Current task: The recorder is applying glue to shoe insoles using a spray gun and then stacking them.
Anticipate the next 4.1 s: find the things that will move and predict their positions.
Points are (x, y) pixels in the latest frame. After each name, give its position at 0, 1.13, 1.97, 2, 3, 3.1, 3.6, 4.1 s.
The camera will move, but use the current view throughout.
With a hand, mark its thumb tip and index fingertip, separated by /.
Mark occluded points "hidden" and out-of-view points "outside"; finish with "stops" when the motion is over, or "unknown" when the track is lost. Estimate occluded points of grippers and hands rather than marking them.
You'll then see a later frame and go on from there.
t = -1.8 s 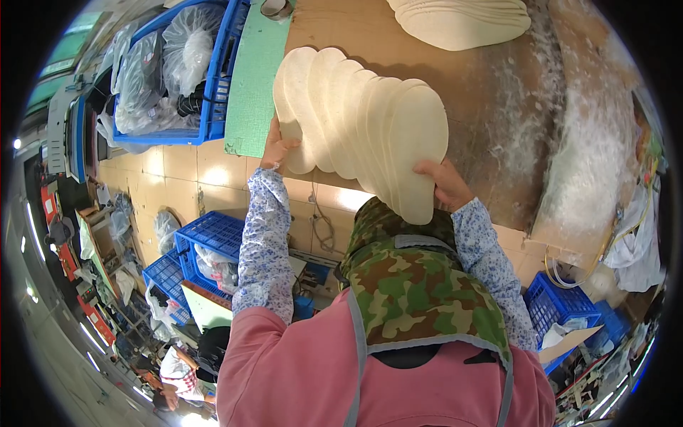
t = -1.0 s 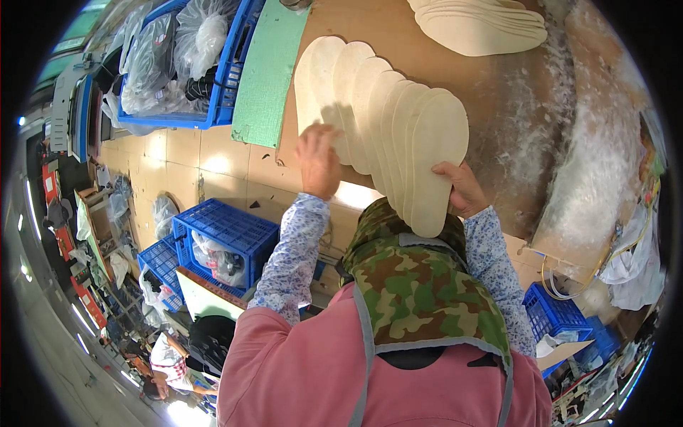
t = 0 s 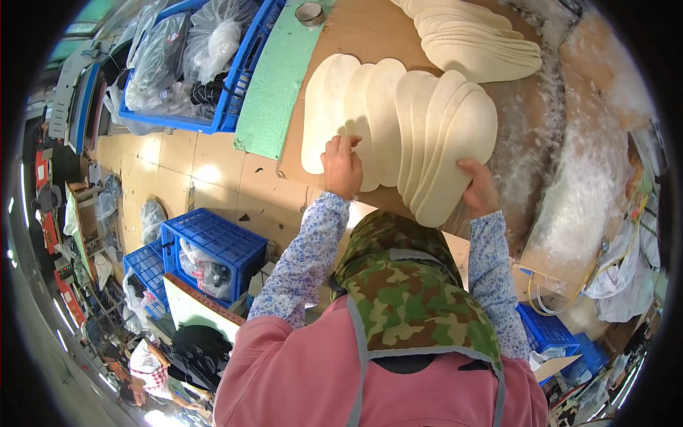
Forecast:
fanned stack of beige insoles: (440, 141) (416, 138) stops
metal spray gun with blue nozzle: hidden (614, 260) (605, 264) (603, 260) (612, 294) (614, 290) (611, 285) (613, 292)
beige insole: (482, 63) (482, 63) (598, 140) (609, 162) (569, 237) stops
left hand: (350, 155)/(357, 141) (405, 95)/(416, 82) (569, 89)/(566, 69) (593, 108)/(588, 84) (541, 217)/(546, 204) stops
right hand: (460, 160)/(453, 146) (462, 177)/(465, 170) (589, 273)/(593, 274) (590, 269)/(592, 270) (562, 300)/(570, 288) (562, 298)/(570, 286) (556, 297)/(562, 288) (562, 303)/(569, 294)

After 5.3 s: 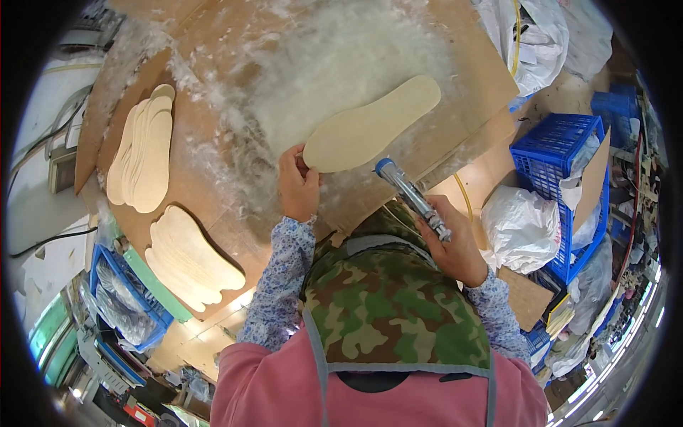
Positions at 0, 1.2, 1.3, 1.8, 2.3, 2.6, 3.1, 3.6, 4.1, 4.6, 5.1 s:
metal spray gun with blue nozzle: (413, 197) (437, 199) (427, 205) (391, 237) (443, 214) (460, 206) (451, 220) (495, 184) (435, 176) (435, 188) (476, 192)
beige insole: (371, 126) (371, 126) (370, 126) (371, 126) (370, 126) (371, 126) (372, 126) (238, 220) (200, 256) (215, 246) (215, 246)
beige insole: (154, 162) (154, 162) (154, 162) (154, 162) (154, 162) (154, 162) (154, 162) (154, 162) (154, 162) (147, 173) (338, 81)
left hand: (312, 167)/(304, 149) (312, 164)/(306, 147) (311, 165)/(306, 147) (311, 167)/(308, 145) (312, 166)/(304, 144) (315, 163)/(305, 142) (314, 164)/(305, 143) (181, 237)/(172, 211) (164, 227)/(163, 211) (138, 217)/(123, 222) (202, 140)/(197, 116)
right hand: (423, 221)/(425, 205) (440, 227)/(445, 212) (430, 233)/(434, 217) (400, 257)/(403, 242) (444, 241)/(449, 223) (459, 231)/(463, 217) (452, 248)/(455, 231) (484, 220)/(483, 203) (441, 213)/(434, 189) (440, 224)/(434, 205) (470, 224)/(468, 211)

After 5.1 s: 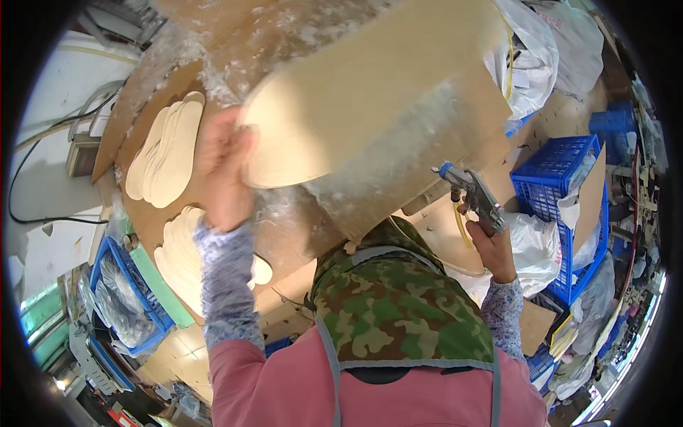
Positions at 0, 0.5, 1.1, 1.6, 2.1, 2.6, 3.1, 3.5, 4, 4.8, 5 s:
metal spray gun with blue nozzle: (473, 196) (434, 208) (437, 193) (473, 181) (486, 186) (470, 194) (480, 190) (445, 213) (433, 230) (505, 186) (476, 177)
beige insole: (357, 96) (393, 141) (391, 142) (390, 141) (391, 142) (390, 141) (389, 142) (391, 141) (392, 141) (342, 168) (239, 247)
left hand: (247, 131)/(244, 111) (341, 168)/(330, 151) (338, 172)/(330, 154) (338, 172)/(330, 154) (339, 173)/(330, 154) (339, 171)/(331, 155) (338, 173)/(329, 156) (341, 170)/(333, 157) (343, 170)/(336, 157) (284, 192)/(283, 167) (189, 260)/(188, 234)
right hand: (469, 226)/(467, 214) (443, 233)/(441, 209) (444, 214)/(443, 200) (474, 200)/(477, 192) (483, 206)/(486, 198) (471, 216)/(474, 205) (479, 209)/(481, 202) (450, 234)/(452, 222) (437, 260)/(439, 235) (492, 214)/(488, 212) (476, 203)/(472, 196)

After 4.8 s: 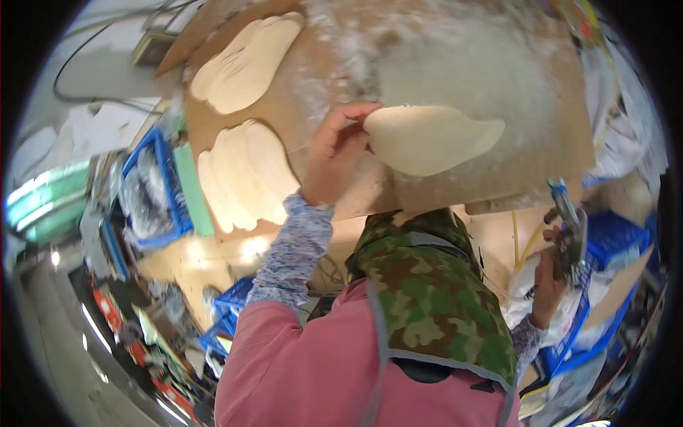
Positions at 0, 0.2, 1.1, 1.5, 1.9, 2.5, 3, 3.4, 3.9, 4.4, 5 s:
metal spray gun with blue nozzle: (569, 230) (549, 207) (512, 215) (524, 218) (538, 245) (489, 206) (518, 208) (543, 221) (544, 231) (518, 230) (540, 245)
beige insole: (429, 138) (293, 176) (287, 175) stops
beige insole: (256, 68) (256, 68) (261, 67) (245, 62) (509, 132) (486, 139) (490, 140) (496, 141) stops
left hand: (364, 138)/(373, 112) (234, 172)/(244, 144) (237, 101)/(222, 99) (202, 72)/(207, 58) (432, 105)/(437, 95) (420, 133)/(419, 112) (420, 133)/(421, 112) (420, 132)/(420, 111) (421, 130)/(419, 111) (417, 132)/(419, 111) (416, 135)/(421, 112)
right hand: (547, 251)/(544, 247) (539, 232)/(538, 224) (497, 245)/(500, 230) (511, 243)/(514, 226) (525, 268)/(531, 250) (490, 229)/(496, 213) (514, 232)/(522, 219) (534, 241)/(542, 233) (535, 248)/(541, 242) (510, 253)/(520, 240) (527, 260)/(534, 255)

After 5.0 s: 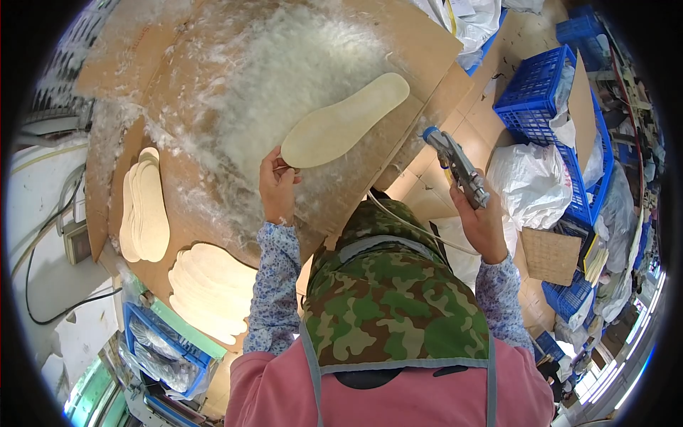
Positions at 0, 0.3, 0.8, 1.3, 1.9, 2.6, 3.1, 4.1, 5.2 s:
metal spray gun with blue nozzle: (457, 167) (437, 184) (387, 219) (426, 195) (443, 177) (380, 168) (420, 131) (491, 45) (371, 174)
beige insole: (344, 123) (346, 120) (349, 119) (347, 119) (320, 132) (256, 258) (262, 269) stops
beige insole: (152, 215) (152, 215) (152, 215) (152, 215) (152, 215) (152, 215) (150, 206) (264, 101) (324, 130)
left hand: (289, 169)/(280, 148) (288, 172)/(280, 149) (290, 169)/(283, 148) (293, 163)/(281, 147) (263, 180)/(249, 161) (195, 262)/(192, 245) (158, 239)/(148, 247) (233, 196)/(221, 182) (302, 192)/(282, 179)
right hand: (455, 190)/(460, 178) (439, 207)/(444, 194) (401, 245)/(398, 220) (433, 219)/(434, 203) (445, 207)/(441, 190) (397, 197)/(396, 188) (421, 170)/(411, 159) (503, 63)/(481, 71) (388, 187)/(381, 171)

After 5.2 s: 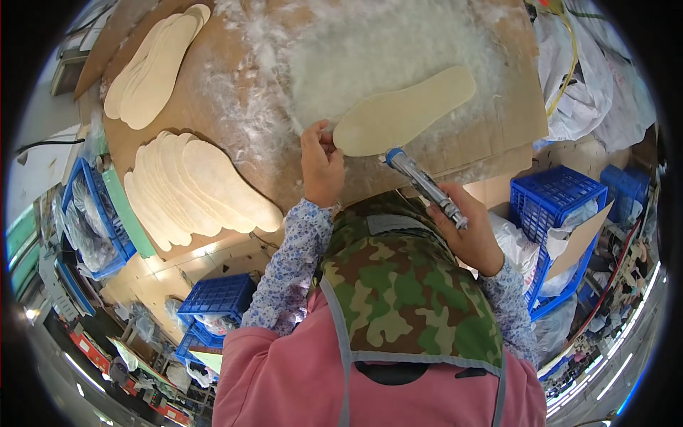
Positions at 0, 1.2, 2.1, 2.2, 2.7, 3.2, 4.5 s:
metal spray gun with blue nozzle: (427, 188) (502, 162) (483, 185) (478, 191) (443, 221) (461, 217) (489, 160)
beige insole: (402, 111) (409, 109) (406, 110) (407, 111) (406, 112) (405, 112) (219, 209)
left hand: (337, 150)/(326, 124) (333, 149)/(320, 125) (333, 149)/(322, 123) (334, 149)/(323, 124) (334, 150)/(325, 125) (335, 150)/(324, 126) (180, 180)/(193, 156)
right hand: (434, 211)/(437, 193) (496, 183)/(502, 173) (479, 209)/(488, 197) (474, 214)/(483, 201) (449, 241)/(453, 226) (462, 243)/(468, 225) (485, 189)/(482, 172)

